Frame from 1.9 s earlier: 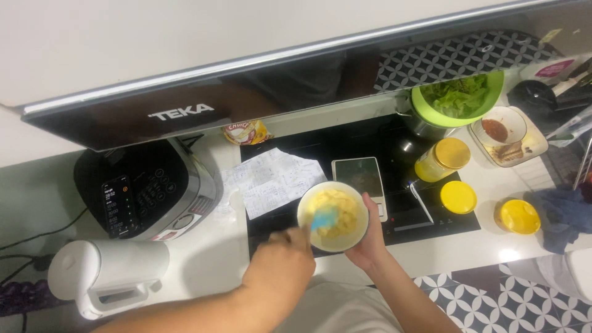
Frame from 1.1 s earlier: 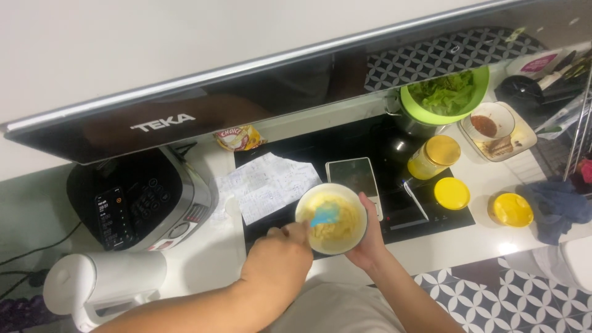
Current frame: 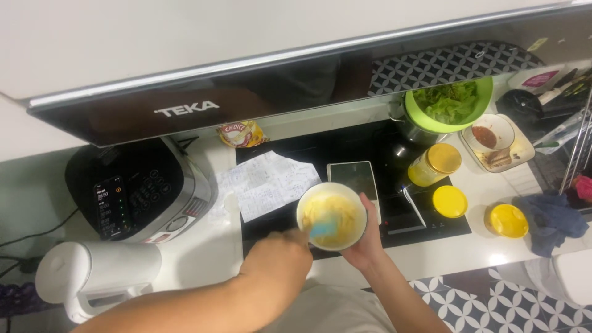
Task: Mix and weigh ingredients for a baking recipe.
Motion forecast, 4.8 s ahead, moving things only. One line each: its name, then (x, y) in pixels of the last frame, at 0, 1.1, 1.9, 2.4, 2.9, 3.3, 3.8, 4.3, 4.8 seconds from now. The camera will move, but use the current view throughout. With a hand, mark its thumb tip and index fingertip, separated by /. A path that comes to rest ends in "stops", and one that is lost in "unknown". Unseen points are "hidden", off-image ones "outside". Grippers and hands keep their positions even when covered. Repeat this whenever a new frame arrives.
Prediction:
white mixing bowl: (331, 216) (328, 223) (322, 221) (321, 223) (315, 228) (319, 224) stops
blue silicone spatula: (313, 231) (313, 244) (305, 240) (287, 202) (289, 220) (301, 242) (307, 220) (301, 240) (307, 237)
left hand: (287, 256)/(289, 242) (288, 253)/(288, 246) (282, 256)/(286, 240) (302, 223)/(300, 219) (268, 234)/(270, 231) (277, 256)/(280, 238) (283, 256)/(286, 236) (282, 255)/(282, 241) (282, 257)/(282, 248)
right hand: (364, 198)/(332, 197) (361, 198)/(329, 200) (353, 196)/(322, 198) (342, 193)/(313, 207) (346, 199)/(314, 208) (350, 198)/(318, 200) stops

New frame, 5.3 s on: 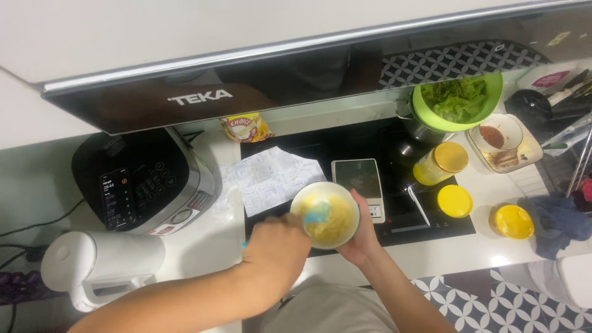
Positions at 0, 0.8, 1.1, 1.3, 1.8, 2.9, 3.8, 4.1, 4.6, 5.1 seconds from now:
white mixing bowl: (325, 216) (330, 223) (325, 218) (323, 222) (325, 216) (327, 213) (325, 221) (330, 221) (316, 233) (307, 240)
blue silicone spatula: (306, 218) (306, 194) (231, 205) (303, 214) (305, 217) (311, 215) (294, 223) (282, 230) (260, 246) (234, 249)
left hand: (286, 241)/(286, 229) (315, 209)/(308, 209) (282, 213)/(278, 224) (282, 226)/(281, 224) (288, 251)/(285, 242) (293, 253)/(293, 243) (265, 244)/(277, 234) (254, 248)/(267, 239) (259, 235)/(269, 239) (245, 243)/(254, 244)
right hand: (356, 195)/(324, 197) (348, 184)/(316, 202) (356, 187)/(321, 200) (355, 193)/(323, 202) (357, 195)/(327, 195) (360, 194)/(328, 195) (358, 195)/(325, 201) (362, 199)/(329, 201) (341, 200)/(312, 208) (334, 208)/(304, 216)

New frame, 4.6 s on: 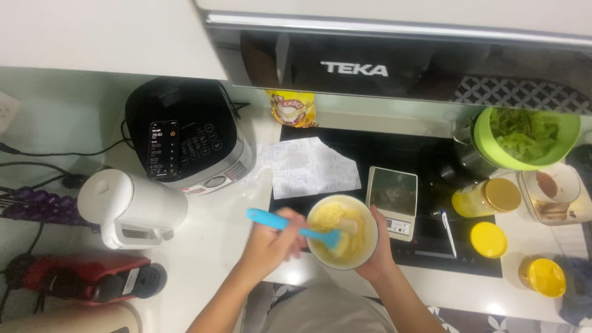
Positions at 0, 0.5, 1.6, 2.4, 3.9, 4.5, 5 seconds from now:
white mixing bowl: (341, 232) (332, 237) (326, 234) (334, 232) stops
blue silicone spatula: (294, 228) (268, 223) (266, 240) (271, 255) (284, 277) (293, 302) (281, 272)
left hand: (296, 217)/(304, 223) (280, 221)/(287, 224) (275, 244)/(281, 238) (273, 257)/(280, 252) (297, 284)/(299, 268) (305, 309)/(306, 293) (296, 281)/(299, 271)
right hand: (378, 208)/(343, 207) (369, 213)/(333, 213) (364, 216)/(331, 211) (380, 225)/(347, 210) stops

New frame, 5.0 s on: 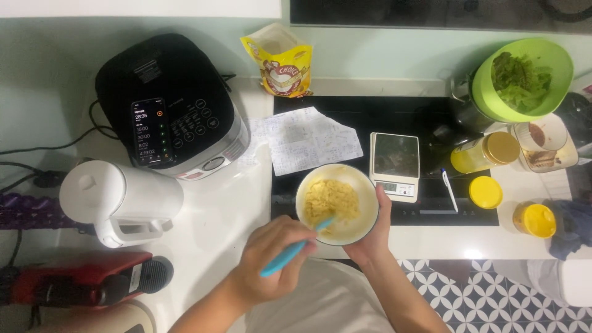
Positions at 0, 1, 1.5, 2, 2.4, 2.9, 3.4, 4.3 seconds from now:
white mixing bowl: (337, 204) (326, 195) (321, 192) (322, 189) (324, 191) (324, 195) (317, 207) (317, 199)
blue silicone spatula: (298, 247) (311, 258) (299, 240) (312, 257) (301, 253) (307, 241) (294, 203) (258, 207)
left hand: (314, 254)/(318, 243) (321, 267)/(323, 252) (316, 245)/(313, 234) (325, 263)/(322, 252) (321, 258)/(316, 243) (318, 244)/(319, 230) (300, 215)/(305, 214) (277, 201)/(277, 201)
right hand: (383, 188)/(345, 178) (370, 178)/(334, 172) (365, 175)/(330, 169) (366, 174)/(329, 167) (366, 173)/(330, 167) (368, 176)/(331, 171) (358, 176)/(317, 180) (355, 177)/(320, 174)

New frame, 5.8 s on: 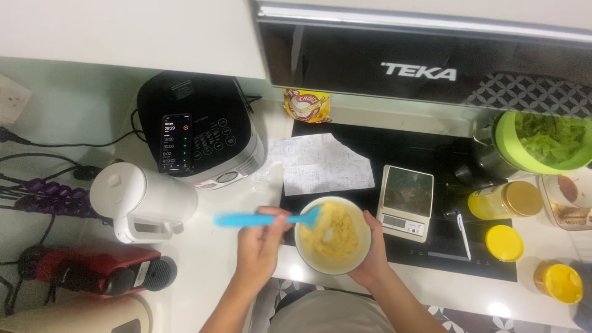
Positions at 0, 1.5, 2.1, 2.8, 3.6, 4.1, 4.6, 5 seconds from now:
white mixing bowl: (333, 235) (412, 208) (415, 199) stops
blue silicone spatula: (270, 220) (411, 189) (422, 177) (418, 167) stops
yellow wheat flour bag: (307, 105) (307, 105) (307, 105) (307, 105) (314, 122) (349, 217) (358, 203) (358, 204)
left hand: (284, 220)/(290, 221) (373, 184)/(375, 183) (381, 178)/(376, 178) (311, 230)/(313, 232) (291, 115)/(284, 108) (375, 192)/(380, 177) (408, 171)/(416, 160) (407, 173)/(416, 162)
right hand: (370, 213)/(335, 213) (445, 199)/(418, 195) (441, 204)/(423, 205) (401, 232)/(408, 230) (393, 267)/(395, 262) (326, 249)/(332, 206) (363, 220)/(332, 203) (370, 220)/(336, 203)

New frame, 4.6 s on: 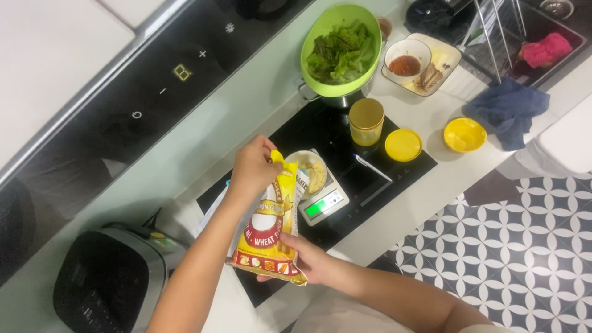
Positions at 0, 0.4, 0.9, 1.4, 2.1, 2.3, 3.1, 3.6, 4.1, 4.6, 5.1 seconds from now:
right hand: (281, 234)/(261, 236) (285, 227)/(261, 235) (288, 227)/(263, 231) (289, 225)/(262, 230) (288, 228)/(261, 233) (288, 228)/(261, 234) (285, 231)/(260, 235) (285, 233)/(258, 238) stops

